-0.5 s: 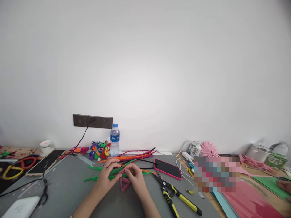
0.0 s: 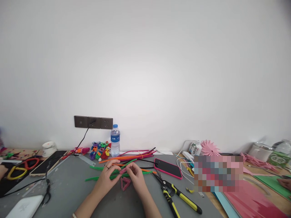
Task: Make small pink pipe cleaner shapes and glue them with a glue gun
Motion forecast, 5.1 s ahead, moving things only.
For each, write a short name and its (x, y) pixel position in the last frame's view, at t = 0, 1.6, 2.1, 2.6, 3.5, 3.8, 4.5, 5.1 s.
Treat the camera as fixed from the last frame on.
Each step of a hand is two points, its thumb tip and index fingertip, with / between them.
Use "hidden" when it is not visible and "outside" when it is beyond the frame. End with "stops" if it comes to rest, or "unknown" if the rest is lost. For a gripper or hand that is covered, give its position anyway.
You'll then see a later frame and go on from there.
pink hot glue gun: hidden (62, 166) (62, 166) (64, 165) (78, 152) (109, 149) (133, 171) (131, 172)
folded pink pipe cleaner piece: (123, 171) (118, 167) (116, 166) (119, 170) hidden hidden (119, 163) (118, 165)
left hand: (118, 172)/(120, 172) (116, 166)/(119, 166) (117, 165)/(117, 166) (88, 159)/(92, 156) unknown
right hand: (126, 166)/(127, 170) (122, 183)/(123, 185) (118, 168)/(115, 170) (51, 186)/(52, 180) (78, 165)/(82, 162) (110, 163)/(108, 157) (133, 175)/(131, 182) (131, 177)/(128, 184)

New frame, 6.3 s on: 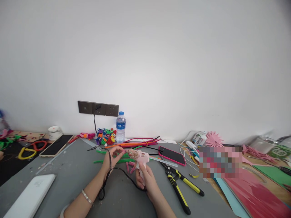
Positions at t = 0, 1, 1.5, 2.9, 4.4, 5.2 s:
pink hot glue gun: (142, 159) (143, 158) (144, 157) (60, 150) (65, 157) (65, 157)
short pink pipe cleaner piece: (128, 168) (128, 168) (128, 168) (128, 168) (123, 166) (136, 149)
left hand: (123, 152)/(124, 152) (123, 151)/(123, 151) (122, 150)/(122, 151) (81, 147)/(84, 143) (124, 150)/(123, 151) (126, 152)/(124, 153)
right hand: (140, 161)/(135, 168) (142, 160)/(136, 167) (142, 160)/(137, 168) (60, 164)/(67, 149) (126, 166)/(127, 168) (137, 150)/(137, 151)

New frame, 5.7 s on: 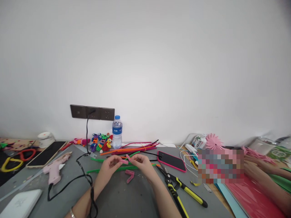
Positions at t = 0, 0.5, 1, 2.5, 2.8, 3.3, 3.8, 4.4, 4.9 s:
short pink pipe cleaner piece: (128, 158) (128, 158) (127, 160) (126, 162) (126, 163) stops
right hand: (130, 160)/(130, 162) (129, 160)/(130, 164) (129, 160)/(130, 164) (128, 162)/(129, 164) (128, 162)/(129, 164) (126, 162)/(129, 166) (125, 162)/(128, 167) stops

